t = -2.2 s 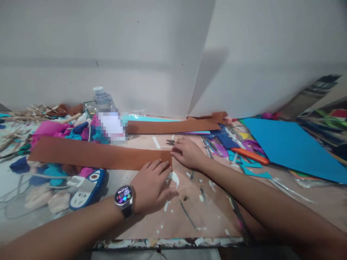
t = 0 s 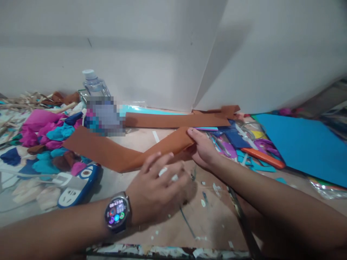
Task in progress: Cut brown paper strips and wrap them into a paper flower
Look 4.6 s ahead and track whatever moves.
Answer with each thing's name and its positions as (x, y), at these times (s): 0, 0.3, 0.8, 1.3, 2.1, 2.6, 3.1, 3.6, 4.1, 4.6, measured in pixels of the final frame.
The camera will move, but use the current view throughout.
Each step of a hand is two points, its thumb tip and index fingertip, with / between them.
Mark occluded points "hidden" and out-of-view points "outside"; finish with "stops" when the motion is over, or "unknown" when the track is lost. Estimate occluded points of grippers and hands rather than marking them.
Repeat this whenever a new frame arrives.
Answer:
long brown paper strip: (133, 159) (145, 155) (149, 150) (120, 135) (122, 147) (104, 154) (109, 167) (108, 164) stops
left hand: (178, 189)/(189, 172) (153, 165)/(148, 134) (123, 167)/(114, 168) (99, 129)/(83, 132) (108, 132)/(96, 132) (106, 128)/(88, 132) (120, 138)/(106, 139) (179, 179)/(177, 150) (182, 190)/(176, 164) (181, 188)/(179, 166)
right hand: (187, 130)/(185, 132) (192, 127)/(189, 127) (205, 121)/(201, 121) (197, 128)/(198, 132) (189, 134)/(190, 137) (181, 147)/(178, 128) (177, 152)/(170, 141) (177, 148)/(175, 148) (176, 151)/(174, 146) (175, 153)/(173, 150)

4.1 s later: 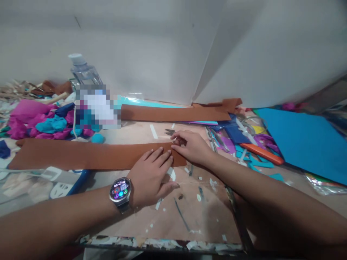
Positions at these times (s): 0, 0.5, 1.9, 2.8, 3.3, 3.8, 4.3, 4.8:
right hand: (173, 145)/(171, 140) (172, 147)/(170, 144) (172, 152)/(168, 149) (175, 151)/(170, 152) stops

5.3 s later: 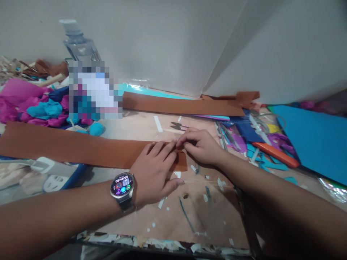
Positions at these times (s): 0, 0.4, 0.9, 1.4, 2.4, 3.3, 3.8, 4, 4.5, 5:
left hand: (185, 180)/(178, 153) (184, 180)/(178, 153) (184, 180)/(178, 152) (183, 179)/(175, 151) (184, 182)/(176, 158) (185, 182)/(178, 152) (185, 182)/(178, 152) (185, 182)/(178, 153) (185, 183)/(179, 161) (184, 182)/(176, 154)

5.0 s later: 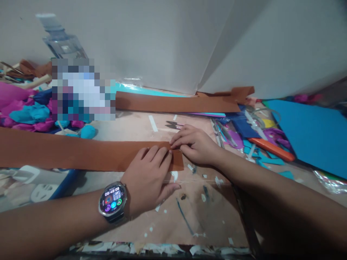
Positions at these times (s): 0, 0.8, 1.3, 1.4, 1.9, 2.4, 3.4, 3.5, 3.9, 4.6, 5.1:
right hand: (182, 144)/(172, 151) (181, 145)/(169, 152) (181, 146)/(169, 152) (182, 147)/(169, 153) (181, 148)/(168, 154) (181, 145)/(169, 150) (182, 142)/(178, 150) (182, 142)/(175, 149) (182, 144)/(181, 154) (181, 147)/(169, 153) (174, 151)/(170, 151)

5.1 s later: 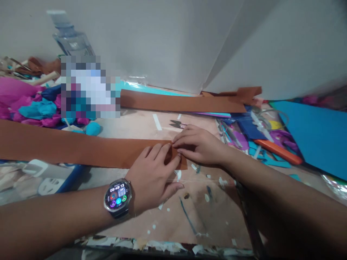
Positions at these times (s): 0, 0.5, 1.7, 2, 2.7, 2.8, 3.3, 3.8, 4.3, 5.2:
right hand: (179, 150)/(174, 150) (182, 150)/(182, 151) stops

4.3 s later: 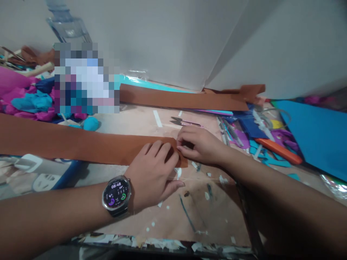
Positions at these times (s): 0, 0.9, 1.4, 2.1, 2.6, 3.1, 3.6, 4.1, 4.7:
right hand: (179, 146)/(181, 148) (180, 147)/(180, 149) (190, 143)/(184, 150) (191, 140)/(182, 146) (188, 141)/(179, 146) (190, 140)/(185, 149) (188, 140)/(181, 146) (187, 141)/(179, 146) (190, 140)/(180, 146)

